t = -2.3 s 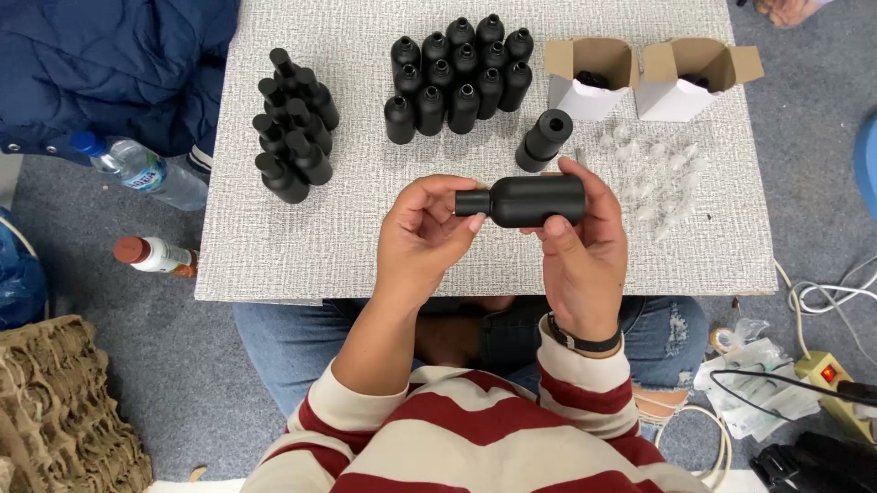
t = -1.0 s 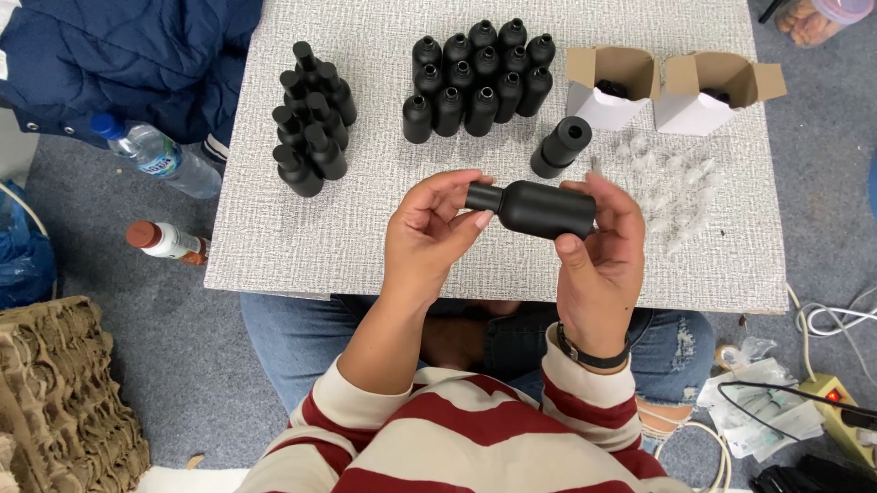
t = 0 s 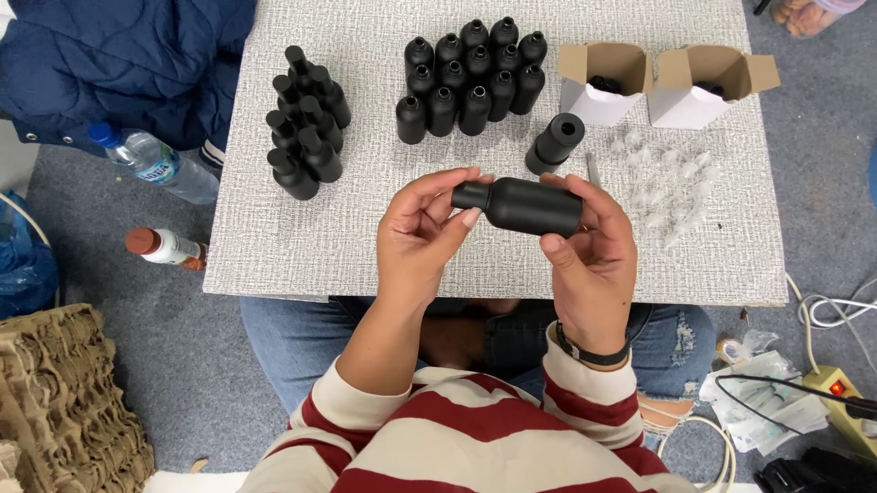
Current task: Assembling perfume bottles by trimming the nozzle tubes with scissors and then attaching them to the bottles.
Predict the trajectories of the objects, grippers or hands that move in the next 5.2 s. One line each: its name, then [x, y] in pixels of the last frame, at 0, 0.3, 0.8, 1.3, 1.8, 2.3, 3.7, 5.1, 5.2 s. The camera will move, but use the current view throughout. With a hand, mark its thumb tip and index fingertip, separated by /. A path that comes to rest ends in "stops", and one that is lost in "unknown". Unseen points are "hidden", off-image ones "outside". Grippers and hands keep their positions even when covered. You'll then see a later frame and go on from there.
black perfume bottle with cap: [522, 205] [523, 207] [512, 219] [505, 215] [521, 209] stops
left hand: [478, 211]/[463, 175] [460, 200]/[460, 164] [469, 225]/[465, 201] [463, 218]/[461, 196] [478, 220]/[473, 186] stops
right hand: [545, 234]/[575, 175] [548, 235]/[575, 180] [544, 237]/[547, 205] [538, 235]/[549, 187] [555, 225]/[572, 171] [558, 227]/[567, 176] [556, 217]/[552, 174] [556, 223]/[564, 176] [549, 226]/[572, 171]

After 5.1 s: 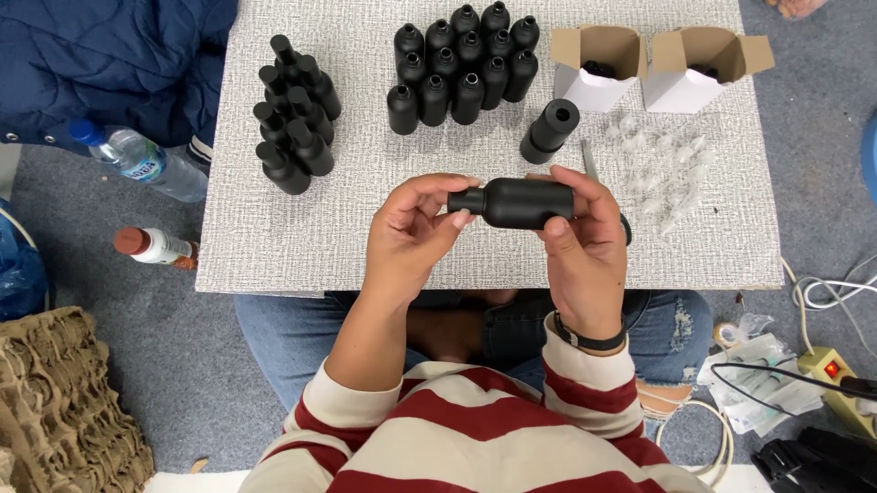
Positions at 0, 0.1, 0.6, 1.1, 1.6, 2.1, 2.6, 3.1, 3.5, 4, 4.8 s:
left hand: [468, 213]/[464, 183] [466, 211]/[464, 178] [469, 209]/[462, 170] [470, 213]/[466, 180] [467, 213]/[462, 186] [467, 211]/[459, 168] stops
right hand: [551, 215]/[558, 168] [543, 219]/[566, 163] [549, 219]/[561, 164] [549, 224]/[564, 170] [556, 217]/[552, 173] [559, 220]/[564, 165] [541, 221]/[557, 163] [523, 226]/[553, 166] [528, 221]/[551, 165] [530, 223]/[547, 167] [533, 222]/[546, 191]

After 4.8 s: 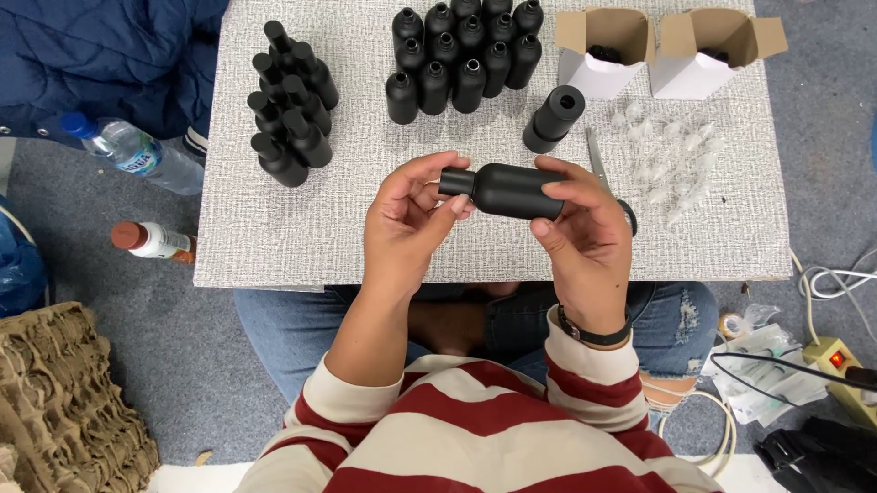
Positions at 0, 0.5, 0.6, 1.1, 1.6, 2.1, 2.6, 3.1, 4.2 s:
black perfume bottle with cap: [507, 190] [515, 195] [515, 196] [514, 191] [511, 200] [512, 203] [511, 200] [501, 200] [516, 250]
left hand: [464, 198]/[452, 159] [468, 198]/[461, 179] [468, 201]/[460, 185] [466, 199]/[462, 162] [461, 210]/[454, 183] [460, 207]/[456, 186] [459, 203]/[457, 180] [455, 196]/[444, 155] [509, 243]/[525, 188]
right hand: [535, 216]/[548, 184] [559, 213]/[585, 185] [571, 210]/[589, 173] [549, 209]/[564, 169] [544, 224]/[562, 169] [541, 229]/[565, 169] [541, 225]/[565, 167] [526, 242]/[553, 183] [451, 273]/[541, 184]

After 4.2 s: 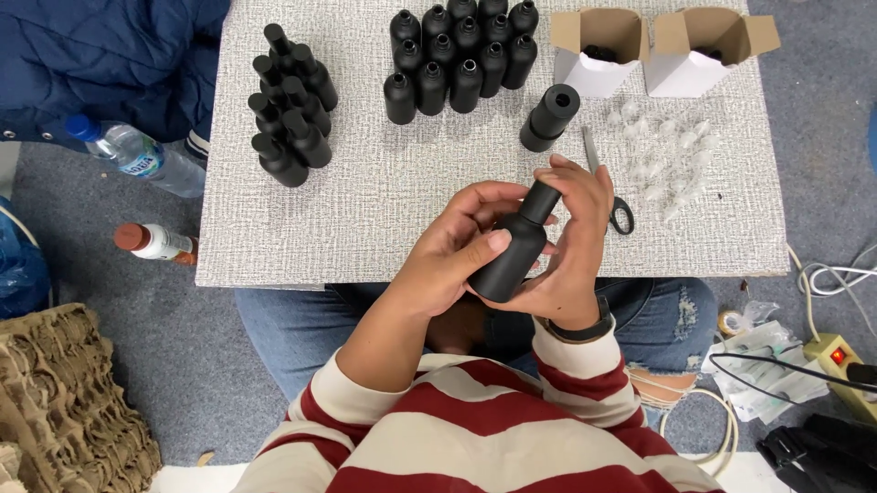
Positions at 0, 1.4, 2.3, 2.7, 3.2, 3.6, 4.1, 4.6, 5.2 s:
black perfume bottle with cap: [514, 246] [503, 254] [493, 195] [508, 202] [542, 194] [534, 200] [527, 198] [533, 200] [524, 191]
left hand: [507, 239]/[523, 185] [504, 259]/[509, 252] [511, 219]/[488, 168] [483, 195]/[486, 180] [475, 209]/[477, 183] [472, 204]/[476, 186] [478, 211]/[478, 177] [475, 207]/[476, 184] [473, 197]/[474, 167]
right hand: [450, 269]/[538, 180] [541, 178]/[553, 244] [510, 211]/[480, 183] [529, 204]/[526, 171] [587, 205]/[576, 161] [568, 220]/[578, 165] [570, 203]/[552, 166] [548, 215]/[577, 166] [573, 192]/[559, 157]

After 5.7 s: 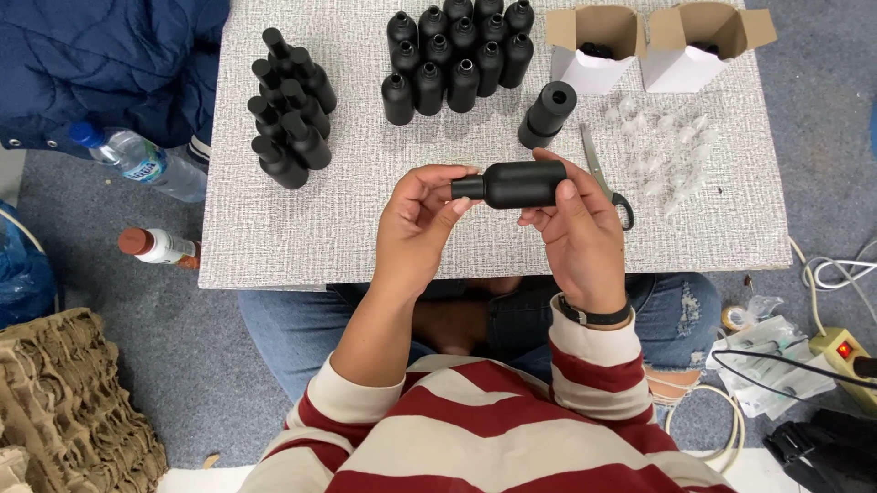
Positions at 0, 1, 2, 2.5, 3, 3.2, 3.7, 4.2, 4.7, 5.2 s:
black perfume bottle with cap: [514, 185] [512, 186] [514, 186] [514, 186] [501, 196] [496, 204] [506, 224] [498, 227] [497, 226] [494, 235]
left hand: [467, 197]/[462, 171] [468, 195]/[461, 164] [464, 194]/[461, 167] [461, 192]/[454, 160] [499, 238]/[458, 153] [514, 262]/[466, 153] [525, 287]/[485, 159] [512, 272]/[487, 150] [521, 265]/[480, 147] [524, 286]/[494, 163]
right hand: [565, 182]/[547, 152] [549, 193]/[544, 150] [542, 197]/[551, 144] [535, 209]/[562, 156] [506, 236]/[538, 178] [492, 251]/[517, 189] [534, 291]/[491, 205] [523, 227]/[497, 207] [517, 233]/[489, 199] [521, 244]/[494, 186]

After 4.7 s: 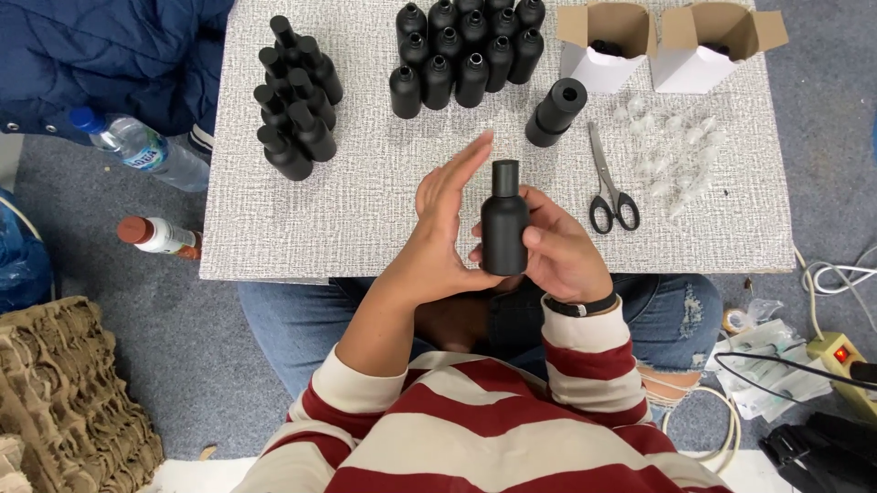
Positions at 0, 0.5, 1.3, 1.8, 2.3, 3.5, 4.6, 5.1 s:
black perfume bottle with cap: [504, 225] [501, 233] [501, 229] [501, 231] [499, 222] [505, 221] [500, 214] [495, 205]
left hand: [528, 264]/[491, 143] [531, 286]/[504, 160] [524, 278]/[498, 156] [520, 275]/[495, 159] [511, 264]/[490, 144] [520, 269]/[502, 158] [508, 257]/[495, 151] [484, 258]/[487, 165]
right hand: [525, 231]/[497, 197] [528, 242]/[501, 183] [537, 226]/[484, 210] [535, 236]/[490, 198] [513, 245]/[506, 194] [531, 221]/[497, 202] [523, 206]/[494, 189] [480, 228]/[507, 181]

